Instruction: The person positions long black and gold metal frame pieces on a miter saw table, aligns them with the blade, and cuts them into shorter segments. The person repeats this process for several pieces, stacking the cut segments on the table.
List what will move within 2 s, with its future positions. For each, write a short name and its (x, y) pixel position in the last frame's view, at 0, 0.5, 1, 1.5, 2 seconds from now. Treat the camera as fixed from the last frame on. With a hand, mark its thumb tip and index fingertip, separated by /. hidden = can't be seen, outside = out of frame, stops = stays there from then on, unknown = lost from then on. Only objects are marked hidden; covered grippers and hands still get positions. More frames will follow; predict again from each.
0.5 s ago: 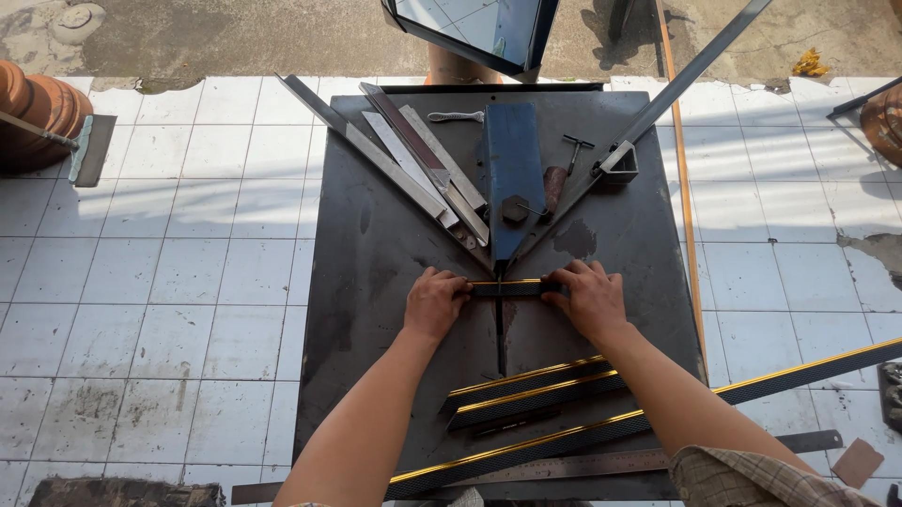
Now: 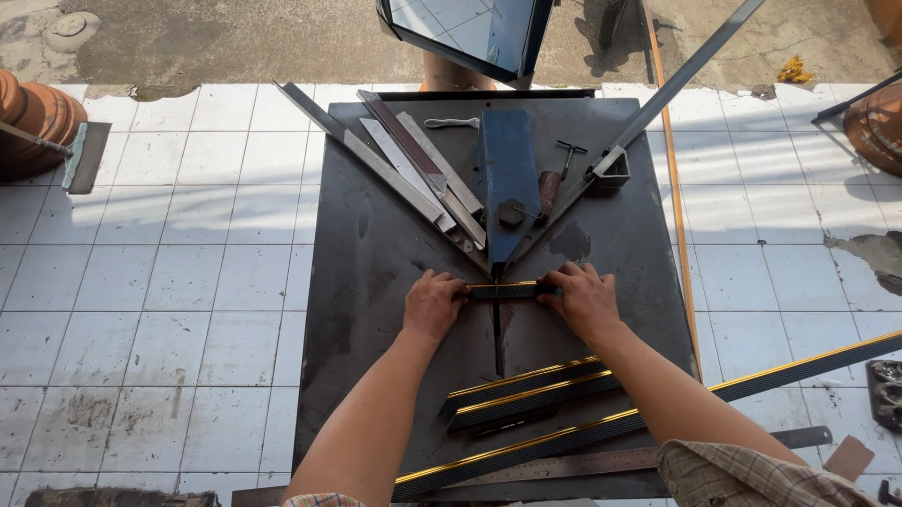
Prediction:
short black and gold frame piece: (519, 290) (522, 310) (600, 344) (764, 316) (679, 254)
short black and gold frame piece: (479, 292) (482, 310) (518, 355) (753, 328) hidden
left hand: (464, 302)/(463, 295) (463, 321)/(463, 313) (525, 360)/(512, 349) (746, 338)/(747, 333) (723, 303)/(714, 299)
right hand: (541, 297)/(546, 289) (544, 318)/(549, 309) (604, 345)/(598, 349) (748, 311)/(733, 315) (672, 259)/(675, 264)

